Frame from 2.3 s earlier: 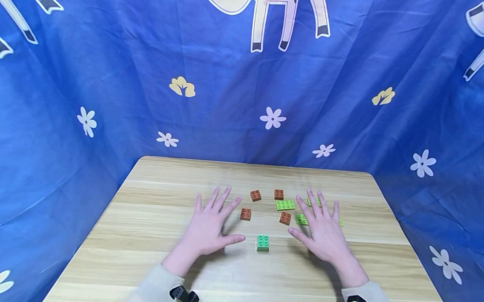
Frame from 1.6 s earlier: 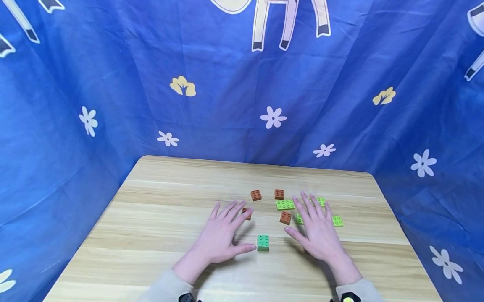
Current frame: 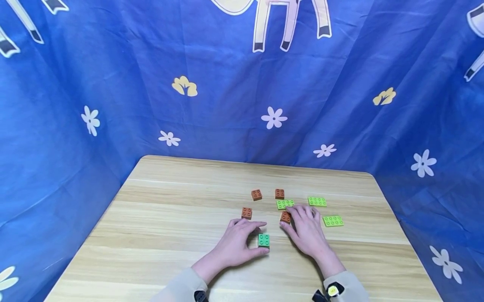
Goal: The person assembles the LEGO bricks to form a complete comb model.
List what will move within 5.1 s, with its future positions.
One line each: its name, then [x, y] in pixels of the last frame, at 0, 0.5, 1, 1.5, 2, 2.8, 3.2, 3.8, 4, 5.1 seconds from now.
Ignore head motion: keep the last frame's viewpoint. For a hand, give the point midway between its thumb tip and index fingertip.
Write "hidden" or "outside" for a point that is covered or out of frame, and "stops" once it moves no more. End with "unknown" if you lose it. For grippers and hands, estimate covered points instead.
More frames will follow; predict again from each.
brown square brick: [285, 216] [286, 216] [285, 217] [283, 219] [279, 221] [271, 229] [267, 234] stops
right hand: [271, 216] [272, 218] [272, 218] [269, 219] [265, 222] [257, 231] [252, 236] stops

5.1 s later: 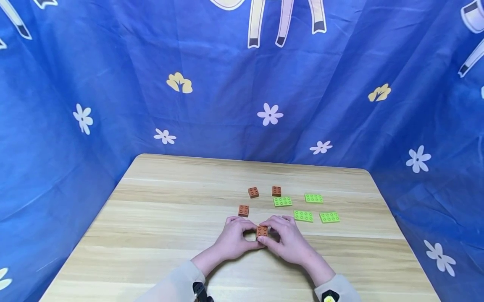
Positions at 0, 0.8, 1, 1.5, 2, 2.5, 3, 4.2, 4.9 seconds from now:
right hand: [246, 234] [243, 235] [243, 236] [243, 236] [243, 236] [244, 234] [253, 229] [279, 216] [289, 215]

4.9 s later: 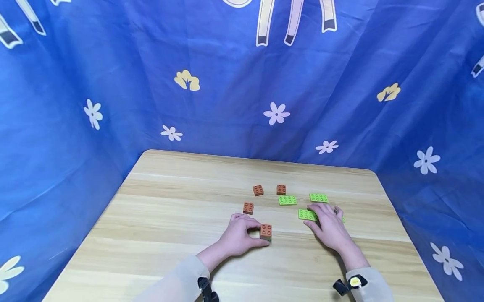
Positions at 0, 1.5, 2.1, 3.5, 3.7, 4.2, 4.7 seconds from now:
lime green rectangular plate: [308, 215] [301, 211] [291, 213] [274, 224] [272, 225] stops
right hand: [294, 214] [289, 211] [279, 214] [261, 226] [259, 228] stops

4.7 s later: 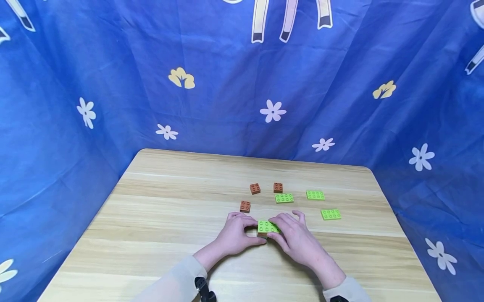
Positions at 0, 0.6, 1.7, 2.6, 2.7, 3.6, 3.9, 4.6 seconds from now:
left hand: [251, 235] [254, 228] [255, 230] [255, 230] [254, 230] [251, 225] [245, 217] [238, 206]

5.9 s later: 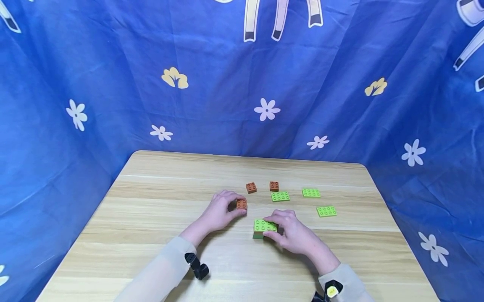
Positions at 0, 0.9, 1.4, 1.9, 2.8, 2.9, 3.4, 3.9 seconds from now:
brown square brick: [241, 205] [250, 211] [256, 219] [259, 222] stops
left hand: [233, 206] [242, 213] [249, 221] [252, 225] stops

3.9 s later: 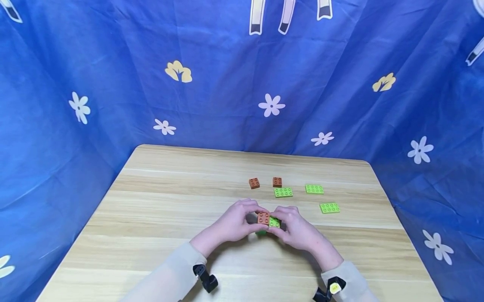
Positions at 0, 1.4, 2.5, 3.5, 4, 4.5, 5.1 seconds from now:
right hand: [252, 225] [252, 225] [279, 215] [313, 206] [318, 207] [318, 206] [311, 201]

